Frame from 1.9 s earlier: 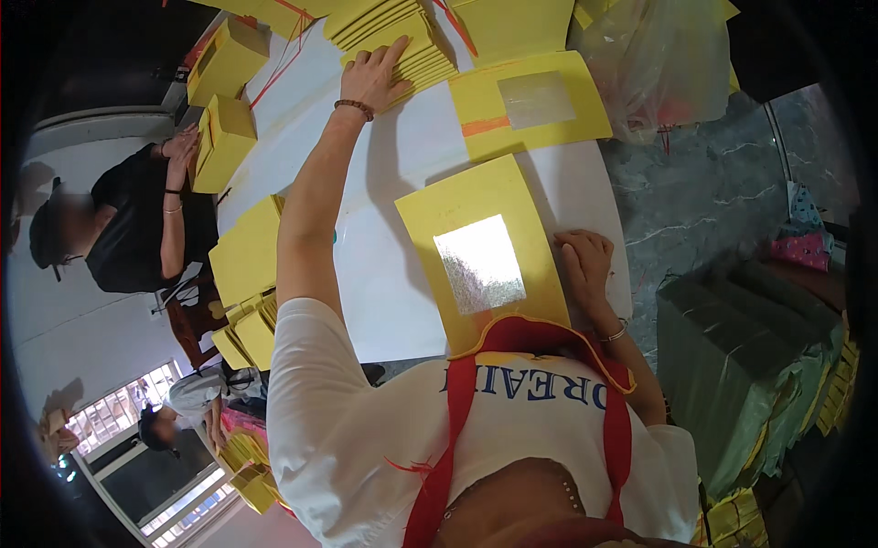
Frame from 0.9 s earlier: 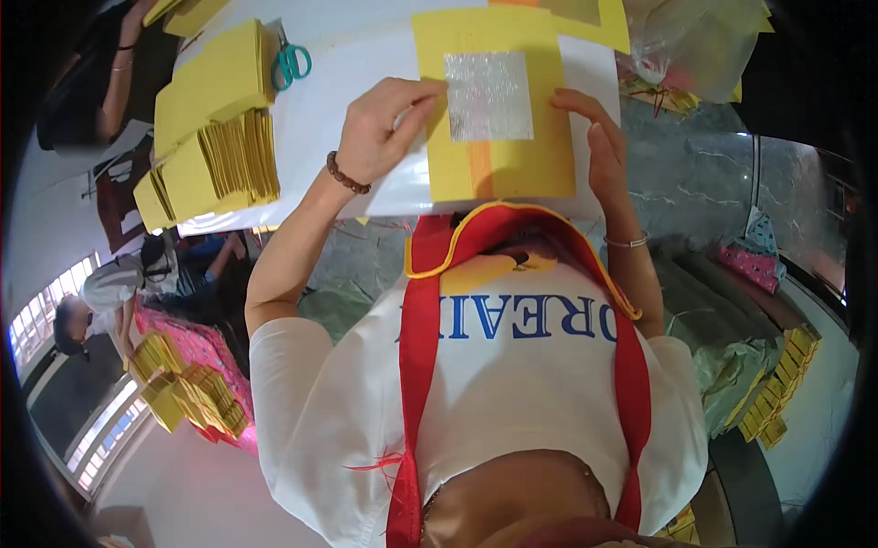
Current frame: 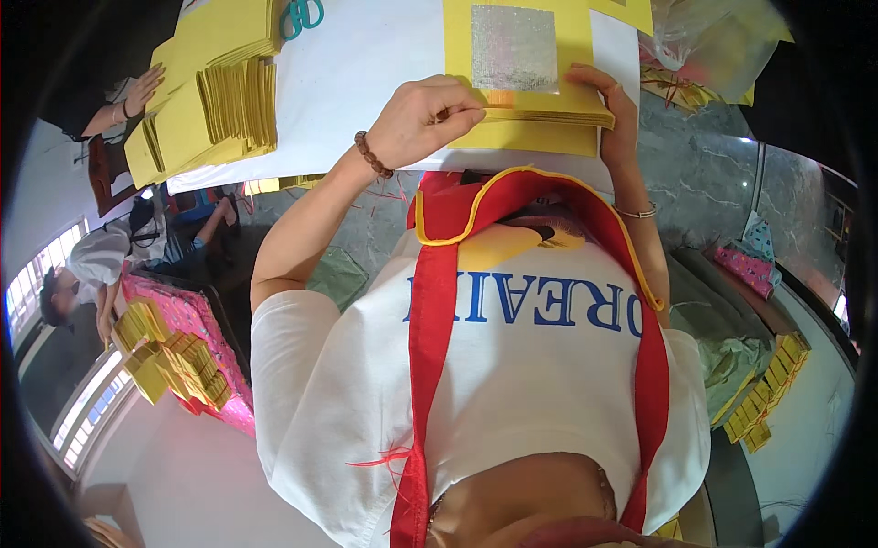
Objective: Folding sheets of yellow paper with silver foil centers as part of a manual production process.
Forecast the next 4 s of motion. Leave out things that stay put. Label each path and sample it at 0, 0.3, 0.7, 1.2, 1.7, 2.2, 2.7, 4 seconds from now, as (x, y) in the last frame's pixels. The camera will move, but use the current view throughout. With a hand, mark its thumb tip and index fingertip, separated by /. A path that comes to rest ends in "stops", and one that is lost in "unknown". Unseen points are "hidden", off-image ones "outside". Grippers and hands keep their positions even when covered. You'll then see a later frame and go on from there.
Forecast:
bunch of yellow foil sheets 1: (517, 58) (516, 56) (516, 54) (514, 50) (517, 56) (528, 80) (516, 60) (515, 58)
left hand: (475, 117)/(473, 114) (474, 113)/(473, 115) (475, 108)/(474, 114) (472, 97)/(473, 105) (448, 98)/(483, 74) (461, 96)/(455, 90) (467, 61)/(468, 64) (545, 109)/(552, 52)
right hand: (615, 84)/(571, 72) (612, 83)/(570, 72) (615, 84)/(574, 73) (589, 94)/(572, 73) (579, 115)/(579, 94) (573, 120)/(571, 107) (569, 78)/(578, 51) (545, 126)/(556, 78)

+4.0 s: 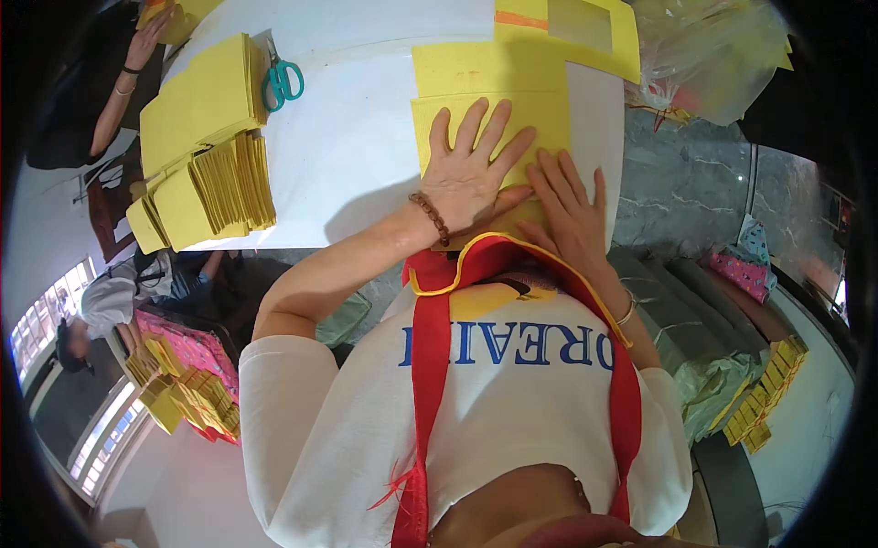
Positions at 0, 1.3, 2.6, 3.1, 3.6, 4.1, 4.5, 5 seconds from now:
bunch of yellow foil sheets 1: (494, 144) outside outside outside hidden hidden hidden hidden
left hand: (524, 193)/(531, 134) outside outside outside outside (465, 229)/(472, 203) (469, 235)/(474, 218) (462, 214)/(465, 209)
right hand: (524, 212)/(535, 166) (578, 155)/(576, 141) (565, 160)/(567, 143) (562, 157)/(566, 141) (570, 150)/(573, 133) (538, 184)/(535, 162) (573, 171)/(549, 167) (581, 164)/(550, 167)

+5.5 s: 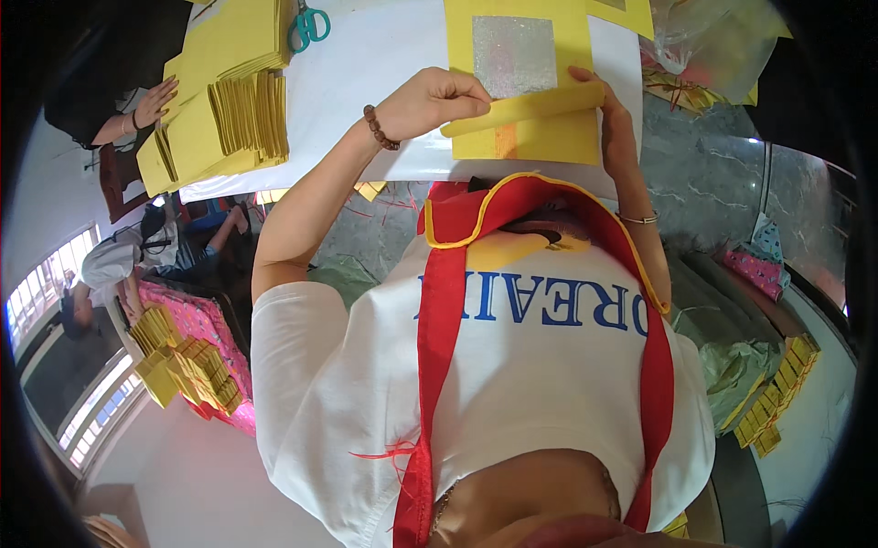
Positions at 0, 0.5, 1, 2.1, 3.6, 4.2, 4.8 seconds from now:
bunch of yellow foil sheets 2: (517, 60) (520, 58) (523, 88) (515, 81) (514, 83) (516, 76) outside
left hand: (482, 108)/(487, 113) (461, 114)/(485, 72) (464, 136)/(489, 114) (468, 85)/(466, 91) unknown
right hand: (607, 100)/(574, 83) (575, 100)/(570, 72) (580, 148)/(573, 123) (564, 101)/(576, 73) (551, 165)/(552, 127) (574, 131)/(571, 106) (609, 108)/(597, 97)

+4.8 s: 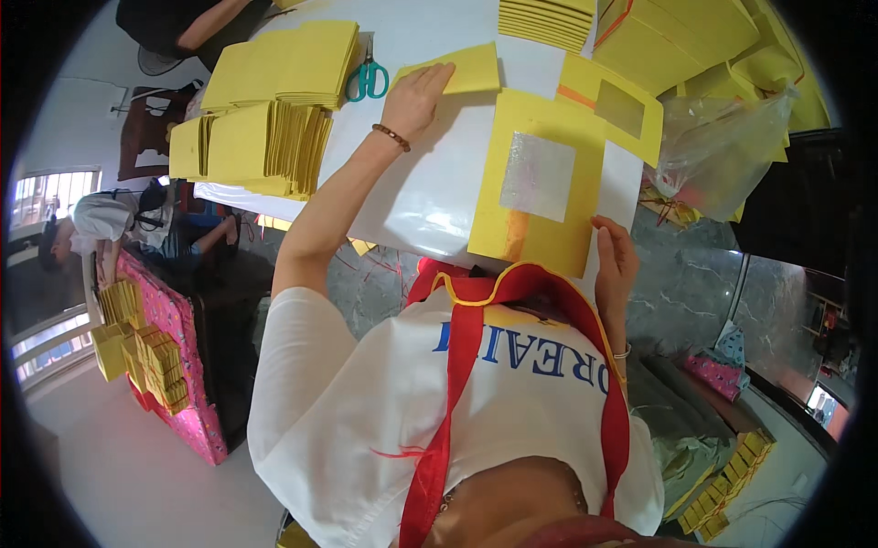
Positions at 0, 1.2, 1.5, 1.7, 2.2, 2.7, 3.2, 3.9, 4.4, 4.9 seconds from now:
stack of yellow sheets with silver foil: (538, 178) (539, 184) (549, 182) (561, 130) stops
bunch of yellow foil sheets 2: (450, 73) (442, 99) stops
bunch of yellow foil sheets 3: hidden hidden hidden hidden (552, 189) (552, 184) (551, 181) (554, 189) (551, 211) (547, 190)
left hand: (437, 94)/(450, 65) (474, 146)/(498, 138) (493, 148)/(511, 139) (487, 143)/(497, 130) (517, 247)/(530, 233) (522, 224)/(522, 222) (520, 218)/(518, 219) (487, 206)/(523, 198) (492, 211)/(487, 202) (511, 177)/(514, 184)
right hand: (604, 231)/(597, 219) (606, 207)/(589, 184) (614, 208)/(596, 186) (632, 226)/(617, 199) (617, 241)/(582, 237) (620, 238)/(582, 231) (607, 238)/(588, 223) (585, 244)/(596, 221) (580, 249)/(584, 230) (583, 220)/(594, 194)

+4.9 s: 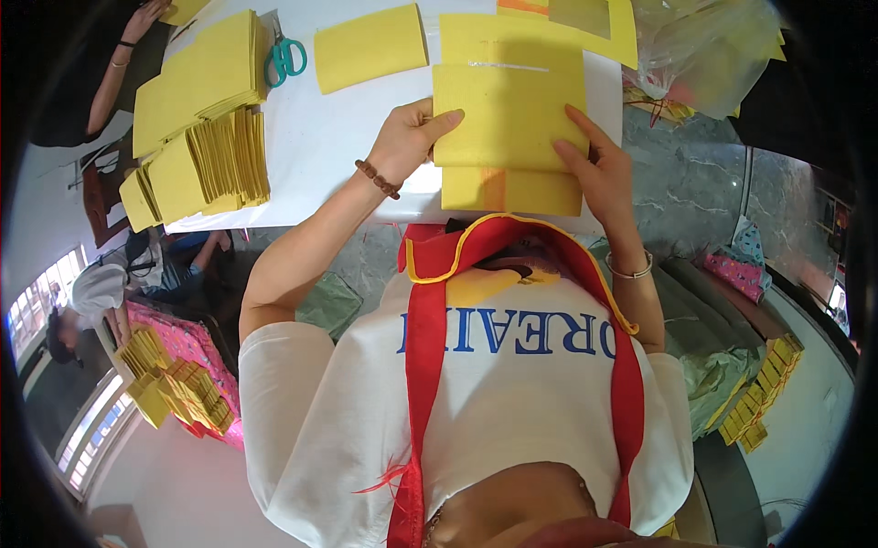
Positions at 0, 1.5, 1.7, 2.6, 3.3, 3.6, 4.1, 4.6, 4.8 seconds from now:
bunch of yellow foil sheets 3: (508, 119) (506, 121) (504, 122) (514, 101) (377, 42) (376, 44) (372, 42) (368, 51) (368, 51)
left hand: (461, 115)/(468, 121) (524, 154)/(535, 112) (521, 157)/(535, 113) (483, 135)/(511, 93) (370, 72)/(378, 39) (389, 76)/(393, 46) (390, 76)/(390, 43) (470, 204)/(481, 166) (472, 193)/(482, 172)
right hand: (559, 144)/(566, 110) (554, 140)/(561, 111) (544, 169)/(560, 128) (624, 147)/(618, 112) (581, 154)/(576, 133) (577, 157)/(576, 136) (564, 167)/(563, 144) (566, 163)/(564, 140) (595, 154)/(570, 137)

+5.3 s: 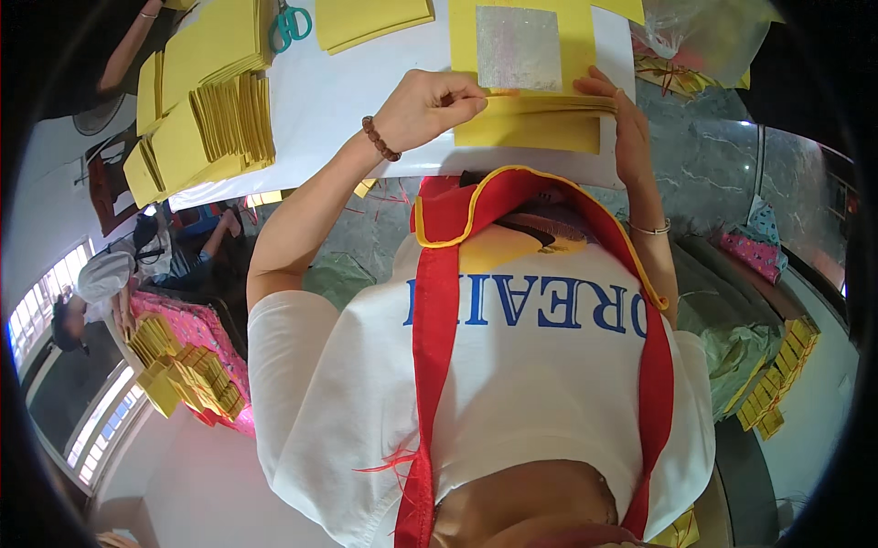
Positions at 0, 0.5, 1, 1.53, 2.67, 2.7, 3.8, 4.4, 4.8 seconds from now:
bunch of yellow foil sheets 4: (521, 53) (521, 54) (521, 55) (529, 88) (524, 72) (525, 71) (521, 73) (525, 68) outside
left hand: (480, 106)/(477, 105) (481, 102)/(479, 107) (475, 115)/(483, 84) (462, 130)/(488, 110) (477, 73)/(474, 76) (476, 73)/(473, 76) (544, 117)/(549, 68) (521, 107)/(546, 66) (351, 4)/outside
right hand: (620, 90)/(581, 81) (621, 91)/(581, 81) (583, 104)/(586, 74) (581, 145)/(581, 116) (577, 96)/(579, 73) (577, 96)/(579, 73) (541, 152)/(554, 105) (605, 107)/(592, 80) (634, 100)/(612, 80)

